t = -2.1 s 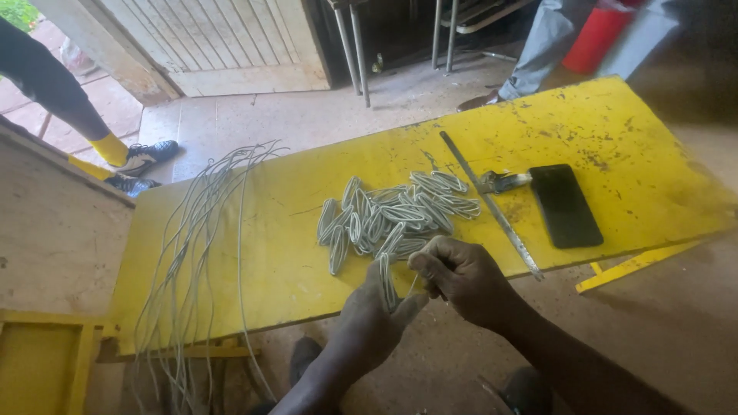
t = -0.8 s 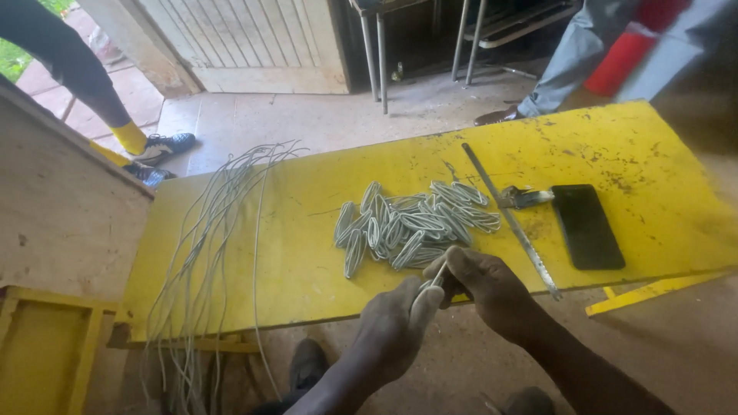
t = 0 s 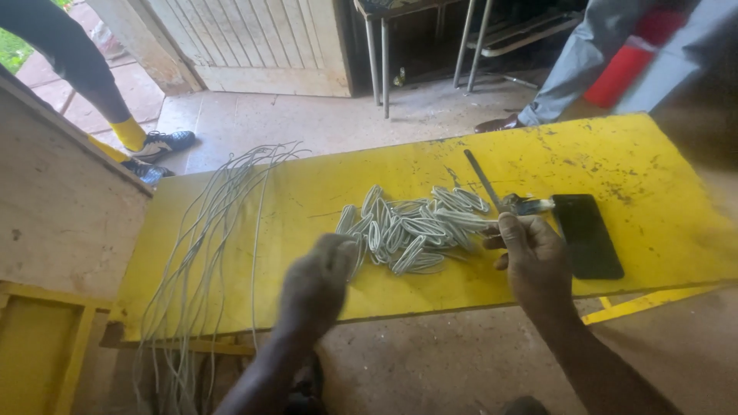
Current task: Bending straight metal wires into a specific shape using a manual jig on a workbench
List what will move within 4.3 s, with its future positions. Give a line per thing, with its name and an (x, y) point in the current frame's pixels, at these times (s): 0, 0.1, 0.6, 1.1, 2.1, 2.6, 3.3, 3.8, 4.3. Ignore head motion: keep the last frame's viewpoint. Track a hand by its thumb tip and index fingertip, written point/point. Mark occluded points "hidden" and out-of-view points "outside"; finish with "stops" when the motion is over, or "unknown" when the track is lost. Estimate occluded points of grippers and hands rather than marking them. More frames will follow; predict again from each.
long grey wire strand: (254, 254) (254, 254) (255, 261) (303, 239) (315, 227) (373, 293) (369, 250) (333, 248) (339, 261)
left hand: (353, 245)/(355, 244) (315, 240)/(315, 239) (265, 263)/(255, 289) (305, 246)/(318, 249) (313, 232)/(327, 244) (349, 277)/(353, 296) (332, 251)/(343, 245) (312, 224)/(340, 223) (279, 221)/(336, 248)
right hand: (497, 218)/(494, 234) (497, 213)/(495, 231) (492, 224)/(495, 224) (488, 232)/(490, 231) (488, 239)/(493, 239) (433, 291)/(463, 306) (446, 277)/(438, 257) (386, 316)/(379, 277) (395, 307)/(383, 279)

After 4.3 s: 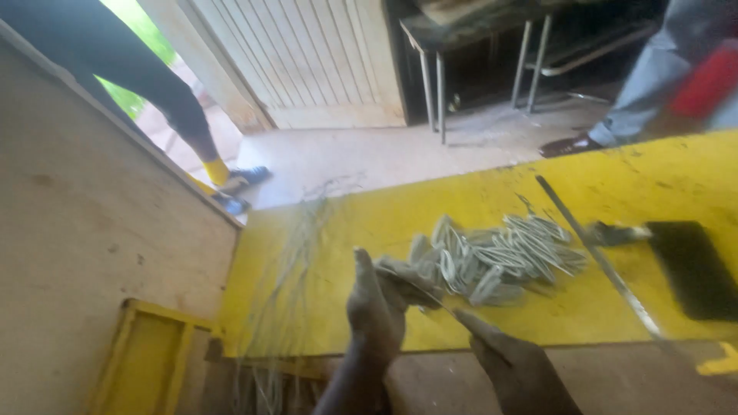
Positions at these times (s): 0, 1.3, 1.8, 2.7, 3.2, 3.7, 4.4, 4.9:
long grey wire strand: (424, 293) (464, 305) (452, 283) (425, 303) (394, 282) (453, 274) stops
left hand: (360, 252)/(415, 278) (434, 312)/(441, 302) (431, 276)/(451, 292) (320, 258)/(392, 284) (335, 247)/(365, 267) (413, 288)/(412, 276) (418, 285)/(421, 272) (412, 271)/(414, 285)
right hand: (474, 340)/(458, 310) (503, 318)/(507, 329) (491, 327)/(502, 351) (485, 342)/(465, 350) (489, 339)/(470, 310) (536, 303)/(517, 278) (539, 303)/(522, 281) (532, 307)/(515, 283)

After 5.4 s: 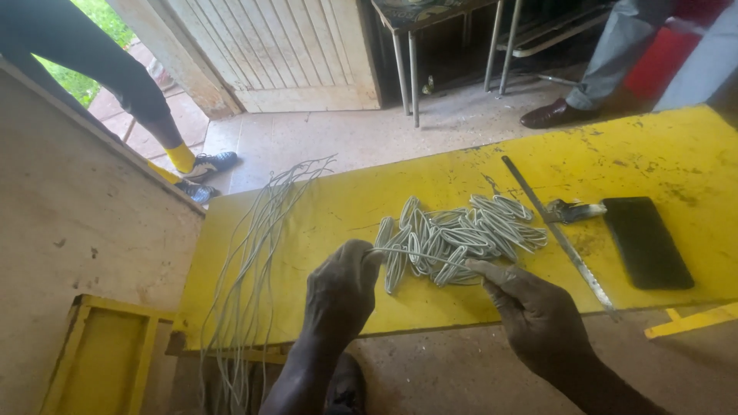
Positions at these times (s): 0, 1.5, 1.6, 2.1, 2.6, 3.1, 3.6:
long grey wire strand: (404, 251) (372, 280) (375, 276) (417, 287) (402, 252) (392, 278) (380, 293)
left hand: (375, 254)/(373, 265) (328, 232)/(372, 271) (351, 237)/(369, 264) (407, 297)/(410, 293) (398, 251)/(413, 282) (373, 251)/(428, 270) (323, 241)/(362, 274)
right hand: (486, 288)/(472, 263) (426, 337)/(407, 321) (443, 322)/(425, 302) (476, 301)/(458, 273) (443, 318)/(431, 279) (463, 308)/(444, 278) (417, 362)/(396, 356)

